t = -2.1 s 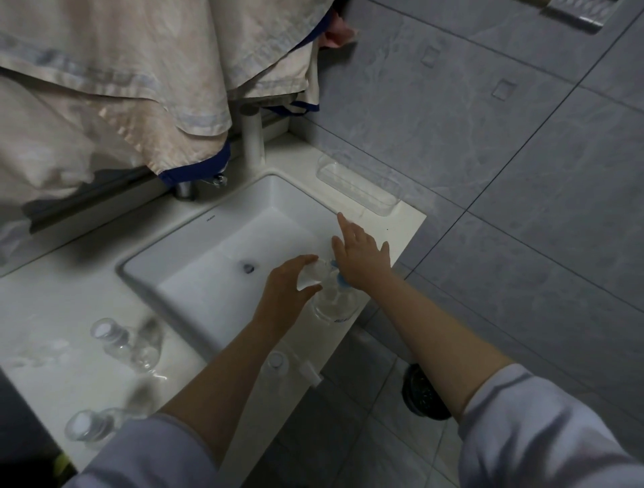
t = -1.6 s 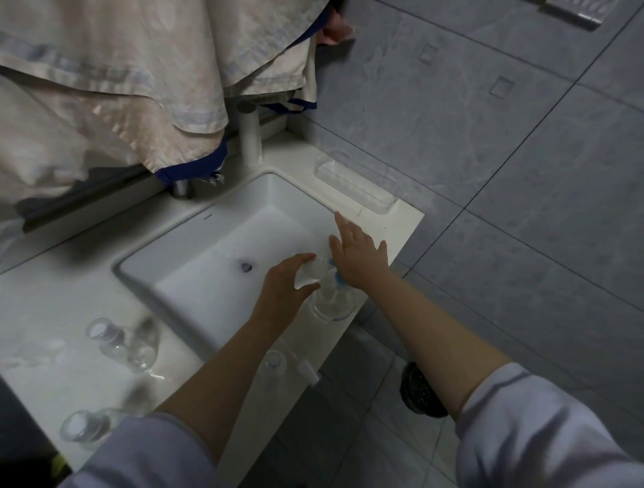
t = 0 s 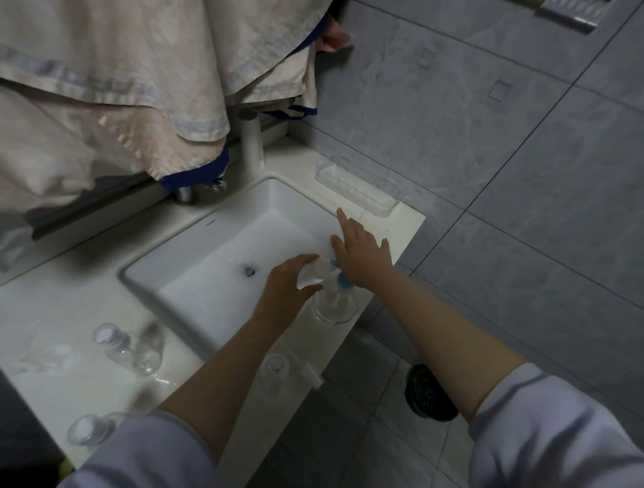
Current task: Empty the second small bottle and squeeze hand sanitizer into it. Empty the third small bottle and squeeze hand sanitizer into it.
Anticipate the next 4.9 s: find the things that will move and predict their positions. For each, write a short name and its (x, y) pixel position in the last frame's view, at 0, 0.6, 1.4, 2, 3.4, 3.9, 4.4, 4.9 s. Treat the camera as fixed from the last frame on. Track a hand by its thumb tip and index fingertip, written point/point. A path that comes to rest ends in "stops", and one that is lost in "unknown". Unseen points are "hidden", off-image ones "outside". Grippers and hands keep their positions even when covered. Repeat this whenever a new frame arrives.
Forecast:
small clear plastic bottle: (312, 274) (311, 273) (310, 277) (299, 270) (239, 323) (238, 309) (230, 305) (235, 303)
white spray cap with dip tube: (312, 376) (312, 376) (312, 376) (312, 376) (304, 380) (325, 308) (327, 258) (326, 264)
left hand: (329, 282)/(316, 267) (325, 279)/(313, 262) (324, 285)/(313, 262) (314, 283)/(300, 258) (259, 333)/(239, 311) (259, 320)/(237, 296) (251, 315)/(233, 296) (257, 312)/(240, 292)
right hand: (334, 235)/(342, 208) (335, 239)/(341, 213) (334, 241)/(341, 214) (333, 234)/(335, 216) (312, 386)/(314, 371) (327, 314)/(323, 301) (334, 267)/(330, 250) (331, 272)/(327, 254)

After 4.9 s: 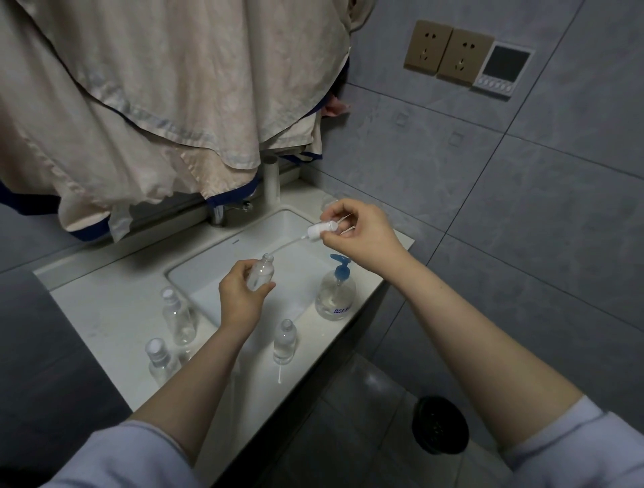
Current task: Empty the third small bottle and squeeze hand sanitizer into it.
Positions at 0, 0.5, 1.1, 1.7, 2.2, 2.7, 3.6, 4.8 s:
small clear plastic bottle: (260, 275) (289, 264) (301, 263) (303, 261) (305, 259) (312, 262) (323, 320) (321, 324)
white spray cap with dip tube: (322, 229) (308, 236) (315, 243) (322, 238) (322, 239) (329, 238) (324, 301) (327, 302)
left hand: (274, 283)/(263, 266) (305, 275)/(296, 255) (315, 276)/(307, 255) (319, 274)/(312, 251) (320, 274)/(311, 251) (328, 273)/(319, 252) (331, 319)/(319, 308) (247, 314)/(249, 286)
right hand: (325, 235)/(322, 223) (306, 240)/(304, 227) (300, 238)/(317, 238) (307, 244)/(319, 238) (307, 239)/(324, 236) (314, 243)/(323, 237) (343, 269)/(346, 272) (283, 271)/(283, 271)

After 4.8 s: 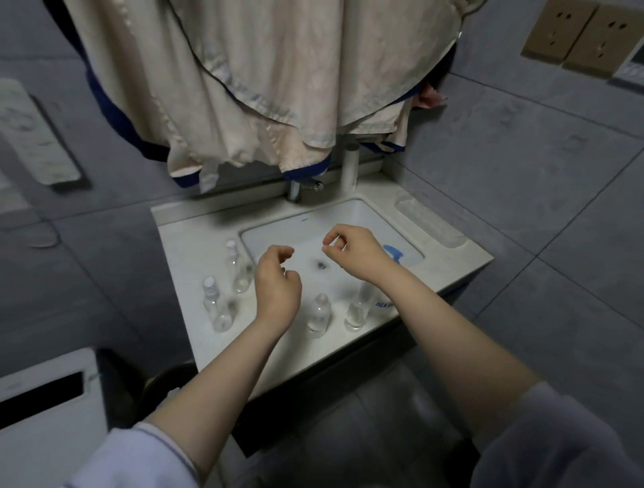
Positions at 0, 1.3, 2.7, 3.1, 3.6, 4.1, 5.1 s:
taller clear plastic bottle: (218, 312) (249, 257) (369, 222) (373, 229) (368, 216) (365, 222) (343, 218)
white spray cap with dip tube: (210, 287) (226, 212) (347, 164) (350, 168) (338, 166) (335, 161) (283, 286)
left hand: (283, 275)/(291, 252) (245, 219)/(236, 216) (358, 166)/(359, 173) (361, 171)/(362, 179) (353, 169)/(352, 173) (352, 165)/(351, 170) (291, 292)/(278, 289)
right hand: (324, 245)/(325, 245) (241, 258)/(252, 245) (375, 202)/(356, 222) (385, 206)/(350, 225) (355, 223)/(361, 211) (378, 204)/(352, 219) (339, 208)/(335, 217)

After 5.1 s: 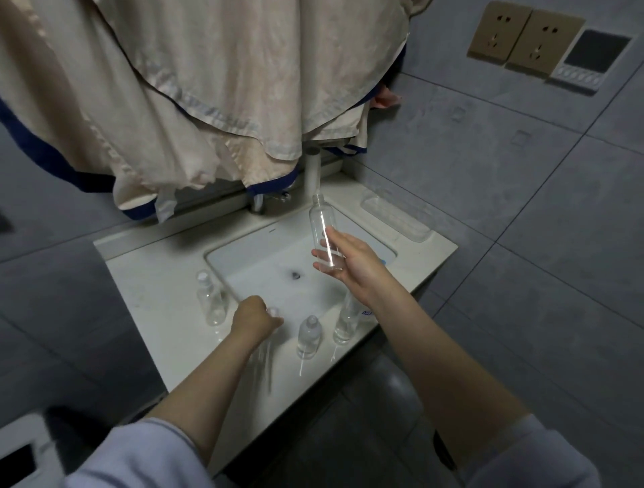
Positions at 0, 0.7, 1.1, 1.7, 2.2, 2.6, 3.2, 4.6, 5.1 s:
taller clear plastic bottle: (326, 234) (327, 240) (327, 241) (337, 242) (367, 241) (358, 241) (336, 265) (347, 264) (348, 264)
white spray cap with dip tube: (273, 315) (281, 339) (284, 342) (291, 348) (297, 353) hidden hidden hidden hidden
left hand: (280, 318)/(265, 317) (288, 346)/(271, 330) (291, 339)/(273, 329) (279, 308)/(272, 305) (363, 229)/(358, 221) (366, 230)/(363, 224) (348, 274)/(337, 260) (360, 268)/(349, 252) (361, 267)/(353, 252)
right hand: (325, 229)/(320, 236) (327, 236)/(320, 245) (328, 237)/(322, 242) (338, 240)/(330, 244) (367, 242)/(366, 235) (360, 247)/(364, 230) (380, 239)/(376, 252) (382, 240)/(395, 233) (380, 239)/(394, 232)

